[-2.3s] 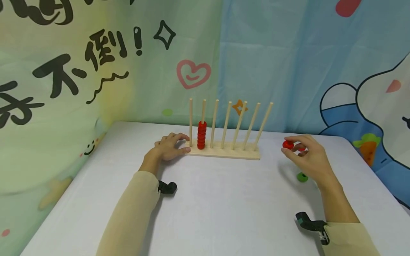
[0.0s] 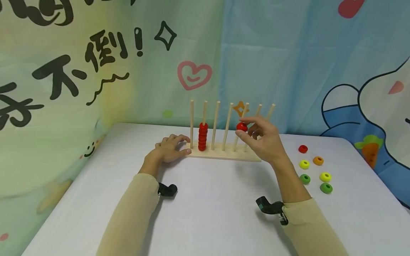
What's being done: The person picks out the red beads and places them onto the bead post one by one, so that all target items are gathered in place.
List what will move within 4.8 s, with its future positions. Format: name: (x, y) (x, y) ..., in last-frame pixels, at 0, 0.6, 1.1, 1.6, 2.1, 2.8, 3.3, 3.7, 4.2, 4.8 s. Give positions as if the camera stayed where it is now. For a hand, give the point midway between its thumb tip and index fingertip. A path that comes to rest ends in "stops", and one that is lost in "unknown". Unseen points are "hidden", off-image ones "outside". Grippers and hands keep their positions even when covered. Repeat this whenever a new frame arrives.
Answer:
red bead: (242, 127) (230, 120) (219, 109) (211, 104) (207, 101) (204, 121) stops
right hand: (243, 128) (232, 121) (224, 113) (215, 107) (210, 103) (211, 107) (220, 108) (229, 118) (239, 131) (266, 139)

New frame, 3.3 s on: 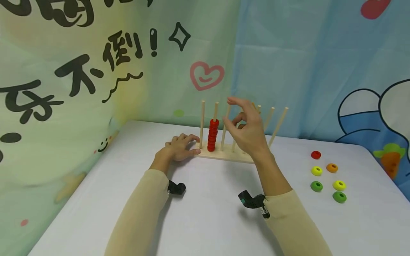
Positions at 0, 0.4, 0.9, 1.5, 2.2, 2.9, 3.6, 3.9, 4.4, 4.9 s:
right hand: (231, 110) (240, 120) (250, 134) (277, 143) (288, 149) (304, 146) (313, 151) stops

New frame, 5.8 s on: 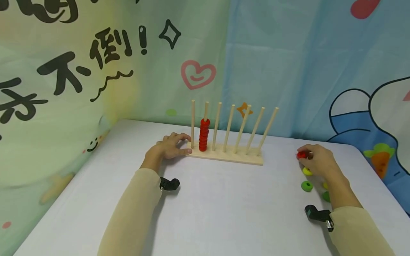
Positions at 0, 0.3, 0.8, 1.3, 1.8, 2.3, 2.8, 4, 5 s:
red bead: (302, 155) (302, 150) (298, 151) (295, 152) (288, 151) (287, 148) (285, 147) (261, 143) (238, 136)
right hand: (301, 154) (300, 150) (295, 150) (294, 151) (286, 152) (285, 147) (282, 147) (261, 144) (239, 137)

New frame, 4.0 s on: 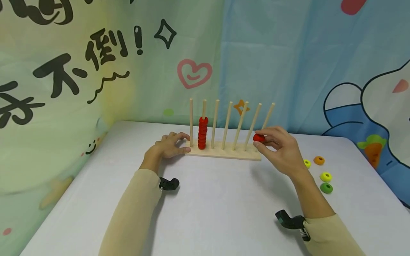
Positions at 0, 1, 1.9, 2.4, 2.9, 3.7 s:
red bead: (259, 139) (237, 132) (220, 115) (213, 111) (207, 101) (203, 112)
right hand: (259, 140) (237, 134) (221, 116) (215, 114) (211, 104) (209, 100)

